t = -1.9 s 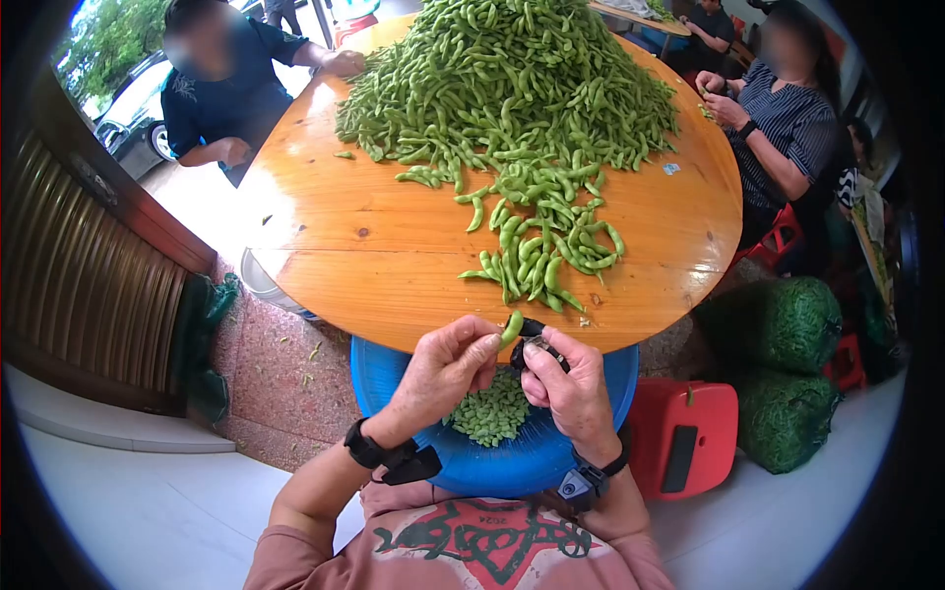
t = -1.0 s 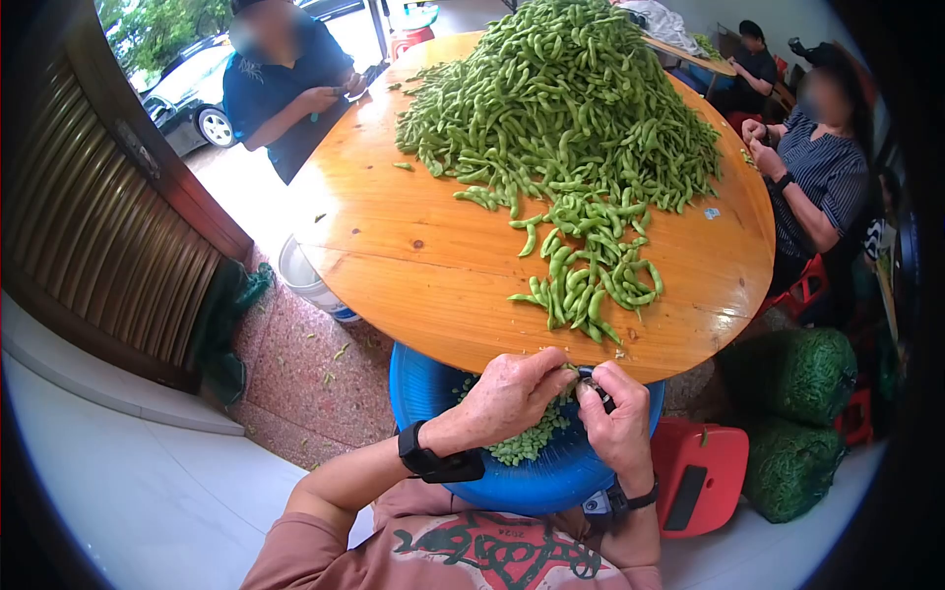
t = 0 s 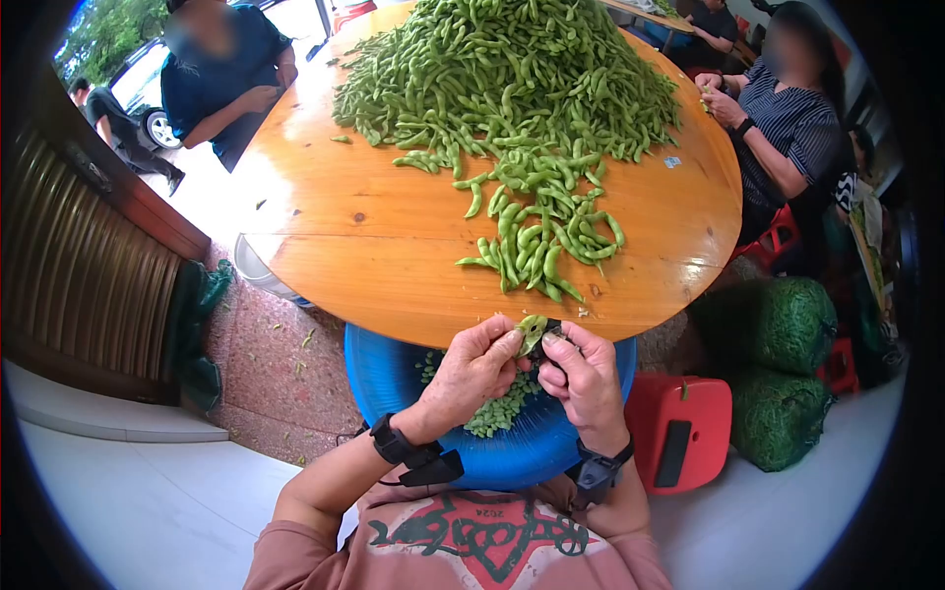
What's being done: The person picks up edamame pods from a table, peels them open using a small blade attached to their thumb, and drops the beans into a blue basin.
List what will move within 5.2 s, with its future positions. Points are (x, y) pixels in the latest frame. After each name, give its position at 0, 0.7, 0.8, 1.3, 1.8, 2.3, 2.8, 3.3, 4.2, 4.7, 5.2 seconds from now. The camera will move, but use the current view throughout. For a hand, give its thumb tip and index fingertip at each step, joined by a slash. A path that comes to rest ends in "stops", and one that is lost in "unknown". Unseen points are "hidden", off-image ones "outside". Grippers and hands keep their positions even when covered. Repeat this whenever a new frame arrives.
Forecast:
green edamame pod: (472, 263) (474, 252) (478, 276) (522, 348) (527, 353) (514, 357) (602, 366) hidden hidden hidden hidden
green edamame pod: (484, 251) (484, 251) (484, 251) (484, 251) (484, 251) (484, 251) (484, 251) (501, 283) (541, 368) (551, 365) (537, 372)
left hand: (518, 335)/(528, 342) (470, 256)/(474, 241) (479, 278)/(475, 272) (513, 350)/(511, 357) (530, 361)/(526, 369) (511, 357)/(525, 355) (517, 402)/(538, 392) (487, 284)/(493, 273) (517, 366)/(525, 377) (527, 362)/(538, 374) (526, 371)/(539, 358)
right hand: (549, 335)/(541, 340) (644, 358)/(644, 357) (588, 356)/(582, 341) (537, 351)/(528, 348) (548, 363)/(549, 357) (528, 372)/(529, 359) (624, 372)/(625, 369) (606, 354)/(604, 341) (552, 376)/(541, 378) (554, 372)/(547, 375) (547, 379)/(550, 374)

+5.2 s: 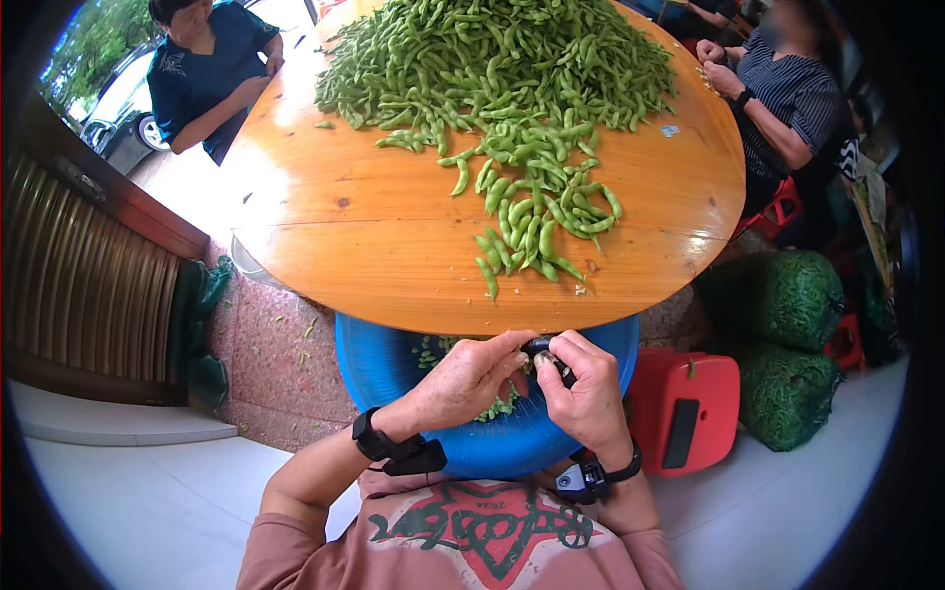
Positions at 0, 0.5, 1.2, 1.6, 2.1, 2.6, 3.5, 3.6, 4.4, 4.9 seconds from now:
green edamame pod: (526, 358) (534, 357) (510, 393) (509, 369) (519, 366) (642, 393) hidden hidden hidden hidden
green edamame pod: (487, 276) (487, 276) (487, 276) (487, 276) (487, 276) (489, 281) (532, 336) (531, 340) (527, 347) (637, 379)
left hand: (520, 355)/(533, 340) (524, 367)/(532, 367) (515, 375)/(513, 392) (510, 363)/(522, 352) (513, 372)/(533, 369) (475, 290)/(491, 276) (514, 337)/(515, 345) (514, 337)/(514, 348) (505, 362)/(512, 334) (477, 254)/(493, 240)
right hand: (542, 363)/(545, 357) (532, 361)/(539, 347) (528, 378)/(534, 375) (520, 374)/(517, 354) (535, 361)/(538, 349) (695, 365)/(699, 369) (529, 354)/(521, 350) (532, 354)/(524, 349) (530, 365)/(532, 356) (695, 368)/(698, 353)

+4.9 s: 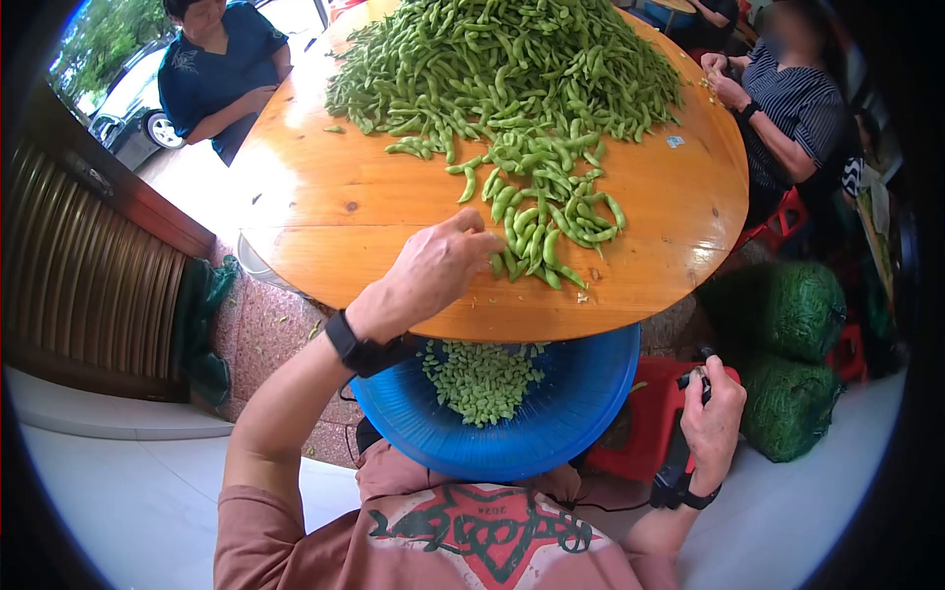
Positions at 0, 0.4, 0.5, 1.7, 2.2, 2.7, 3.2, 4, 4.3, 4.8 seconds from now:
green edamame pod: (496, 261) (530, 335) (527, 341) (519, 365) (524, 373) (524, 379) (524, 380) (648, 369) hidden hidden
green edamame pod: (506, 252) (506, 252) (506, 252) (506, 252) (506, 252) (506, 252) (506, 252) (506, 252) (509, 250) (524, 329)
left hand: (482, 261)/(498, 247) (518, 342)/(519, 344) (517, 351)/(518, 353) (516, 370)/(531, 356) (520, 387)/(520, 380) (521, 390)/(516, 385) (532, 386)/(526, 393) (504, 358)/(526, 340) (495, 248)/(505, 233) (512, 348)/(511, 349)
right hand: (694, 377)/(697, 362) (550, 354)/(540, 346) (540, 356)/(531, 349) (553, 375)/(547, 382) (538, 383)/(531, 386) (537, 391)/(534, 398) (541, 387)/(540, 387) (681, 376)/(681, 367) (649, 359)/(650, 355) (538, 348)/(530, 348)

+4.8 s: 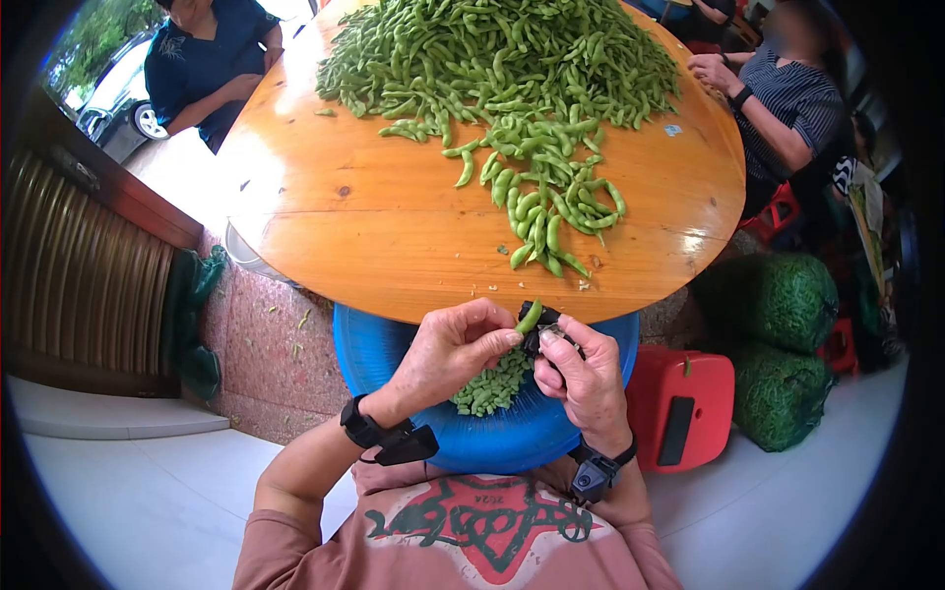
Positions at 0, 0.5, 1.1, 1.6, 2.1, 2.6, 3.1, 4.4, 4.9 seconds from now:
green edamame pod: (529, 317) (534, 360) (524, 351) (524, 347) (639, 350) hidden hidden hidden hidden
green edamame pod: (520, 255) (520, 255) (520, 255) (520, 255) (520, 255) (503, 255) (522, 336) hidden hidden
green edamame pod: (573, 264) (573, 264) (573, 264) (573, 264) (573, 264) (573, 264) (573, 264) (581, 258) (536, 309)
left hand: (516, 336)/(514, 337) (514, 361)/(520, 375) (518, 351)/(541, 346) (515, 351)/(527, 360) (517, 381)/(531, 366) (492, 264)/(493, 247) (512, 339)/(505, 333) (540, 280)/(567, 261) (511, 319)/(506, 318)
right hand: (542, 336)/(534, 337) (549, 366)/(543, 366) (532, 373)/(536, 364) (543, 362)/(544, 356) (655, 362)/(657, 361) (597, 350)/(594, 338) (533, 352)/(525, 358) (702, 339)/(704, 350) (531, 333)/(515, 326)

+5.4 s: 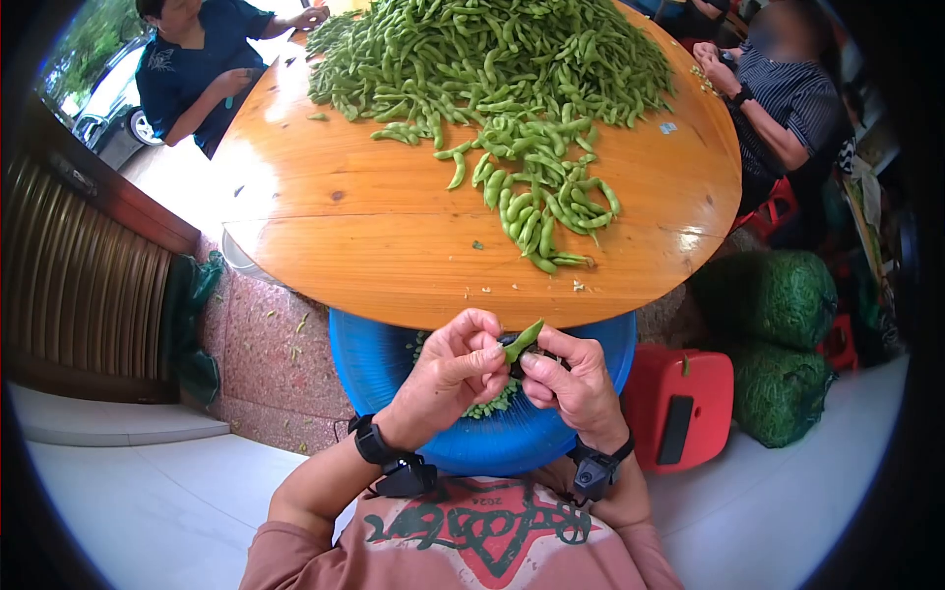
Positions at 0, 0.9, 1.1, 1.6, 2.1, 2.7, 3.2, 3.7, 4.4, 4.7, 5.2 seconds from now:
green edamame pod: (521, 341) (509, 354) (506, 354) (507, 378) (511, 380) (516, 360) (662, 366) hidden hidden hidden hidden
green edamame pod: (542, 263) (542, 263) (542, 263) (542, 263) (542, 263) (542, 263) (542, 263) (537, 262) (523, 329) (526, 358) (510, 331)
left hand: (498, 348)/(497, 329) (494, 386)/(507, 365) (489, 371)/(501, 342) (501, 375)/(501, 367) (498, 364)/(514, 384) (507, 347)/(531, 347) (491, 397)/(504, 390) (526, 240)/(516, 235) (503, 345)/(501, 347) (508, 358)/(516, 342) (520, 340)/(518, 325)
right hand: (527, 359)/(515, 357) (518, 377)/(519, 376) (514, 379)/(516, 373) (528, 388)/(528, 385) (535, 392)/(531, 381) (528, 380)/(535, 372) (673, 386)/(674, 382) (625, 351)/(629, 349) (533, 342)/(525, 345) (545, 353)/(537, 355) (545, 355)/(543, 339)

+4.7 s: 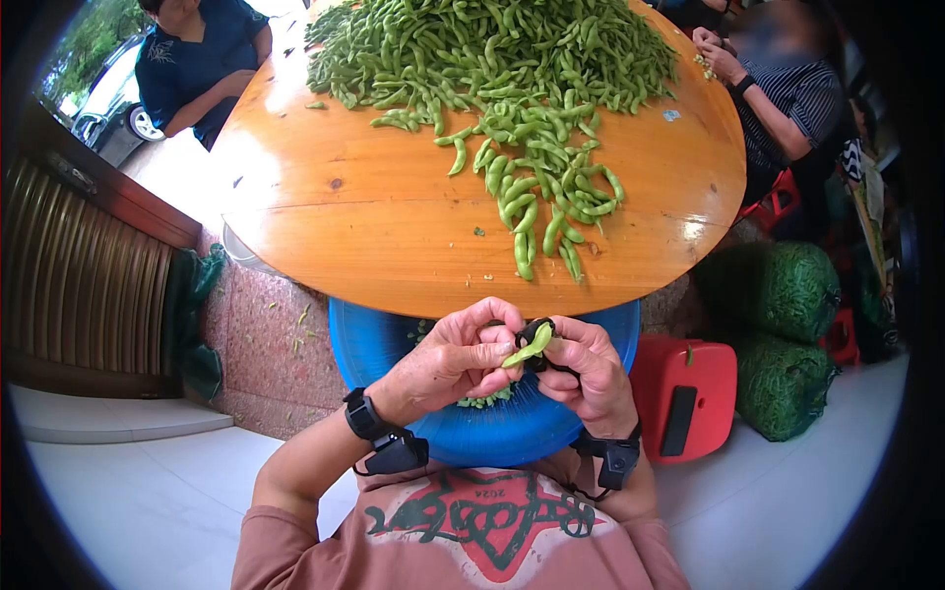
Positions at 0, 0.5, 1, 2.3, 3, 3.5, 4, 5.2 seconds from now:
green edamame pod: (529, 347) (513, 319) (524, 347) (523, 350) (605, 358) hidden hidden hidden
green edamame pod: (570, 260) (570, 260) (570, 260) (570, 260) (570, 260) (574, 266) (553, 295) (535, 327)
left hand: (510, 347)/(519, 330) (523, 329)/(521, 313) (521, 370)/(518, 355) (516, 346)/(521, 369) (514, 393)/(532, 387) (549, 255)/(569, 247) (536, 316)/(537, 313) (519, 344)/(516, 366)
right hand: (548, 342)/(541, 343) (549, 344)/(547, 327) (554, 342)/(539, 334) (538, 359)/(540, 353) (632, 359)/(630, 354) (650, 340)/(653, 337) (565, 317)/(557, 318) (541, 353)/(548, 355)

